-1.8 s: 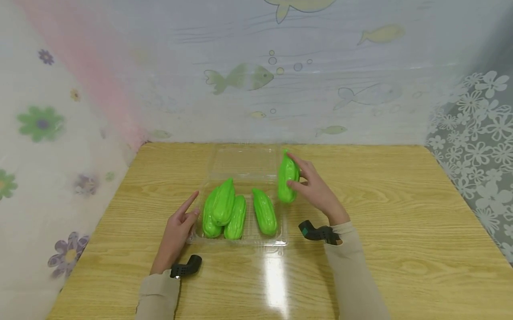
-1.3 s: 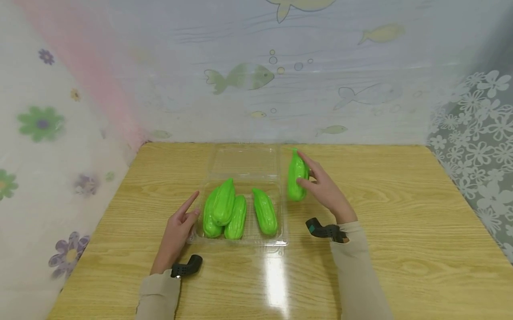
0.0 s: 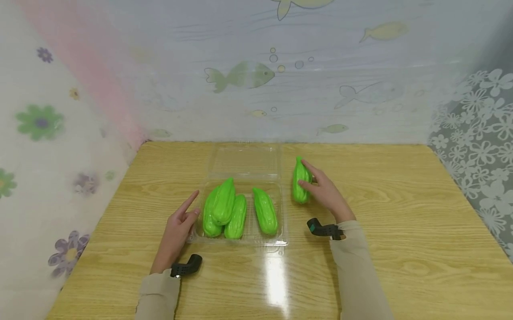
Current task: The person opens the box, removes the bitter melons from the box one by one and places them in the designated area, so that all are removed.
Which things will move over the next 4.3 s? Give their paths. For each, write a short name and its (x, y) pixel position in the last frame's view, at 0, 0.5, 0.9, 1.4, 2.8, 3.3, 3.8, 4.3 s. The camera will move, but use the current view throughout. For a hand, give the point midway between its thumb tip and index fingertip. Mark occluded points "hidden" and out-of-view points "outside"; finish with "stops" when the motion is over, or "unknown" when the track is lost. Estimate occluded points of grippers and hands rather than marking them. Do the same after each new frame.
green bitter melon: (301, 181) (302, 183) (303, 184) (298, 182) (295, 181) stops

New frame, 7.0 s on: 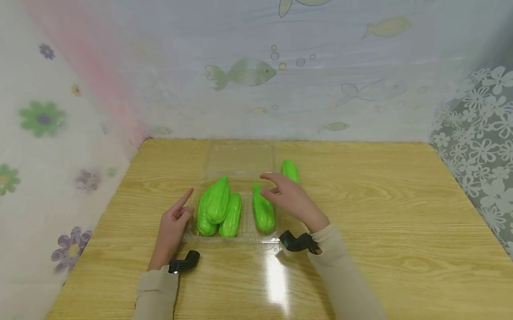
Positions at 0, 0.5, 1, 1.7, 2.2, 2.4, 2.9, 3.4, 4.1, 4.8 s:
green bitter melon: (263, 209) (263, 209) (254, 214) (249, 212) (249, 203) (251, 195) (259, 189) (267, 187) (278, 184) (286, 179)
right hand: (257, 183) (246, 194) (241, 204) (238, 214) (241, 198) (244, 192) (254, 185) (261, 178) (273, 171) (285, 167)

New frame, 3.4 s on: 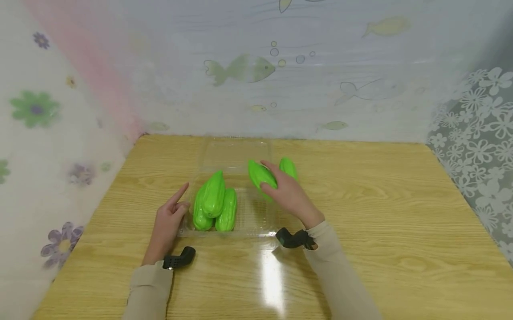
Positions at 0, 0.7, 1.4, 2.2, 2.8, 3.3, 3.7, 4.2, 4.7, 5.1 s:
green bitter melon: (264, 179) (275, 177) (284, 172) (301, 168) (304, 171) (306, 174) stops
right hand: (258, 172) (270, 165) (283, 162) (303, 159) (306, 161) (308, 165) (310, 166) (308, 167) (309, 166) (316, 162)

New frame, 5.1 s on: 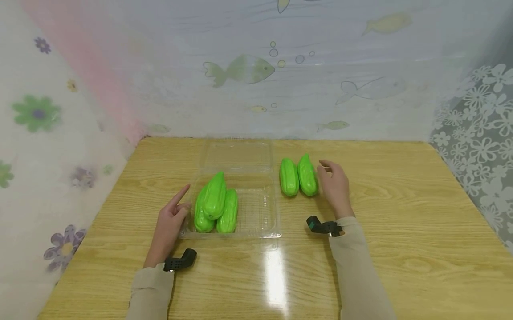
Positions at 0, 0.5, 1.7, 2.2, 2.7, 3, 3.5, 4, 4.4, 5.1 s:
green bitter melon: (214, 196) (214, 196) (214, 196) (214, 196) (214, 196) (214, 196) (214, 195) (218, 199) (222, 201) (234, 186)
right hand: (317, 163) (304, 158) (253, 175) (236, 187) (228, 193) (218, 197) (205, 206) (209, 212) (220, 211) (235, 197)

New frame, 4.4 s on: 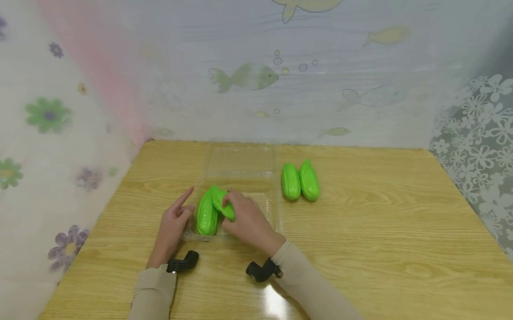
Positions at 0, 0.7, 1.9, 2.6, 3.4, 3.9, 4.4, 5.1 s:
green bitter melon: (224, 204) (237, 189) (275, 166) (295, 163) (318, 165) (324, 167) (327, 170) (329, 176)
right hand: (224, 213) (238, 199) (273, 171) (294, 155) (321, 153) (327, 156) (329, 160) (332, 165)

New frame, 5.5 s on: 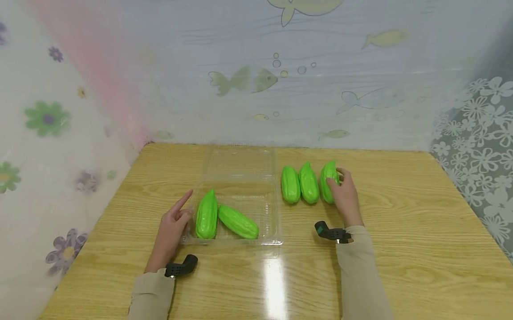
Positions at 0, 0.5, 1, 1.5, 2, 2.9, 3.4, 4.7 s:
right hand: (331, 171) (328, 172) (326, 173) (327, 172) (330, 171) (317, 161) (288, 168) (244, 195)

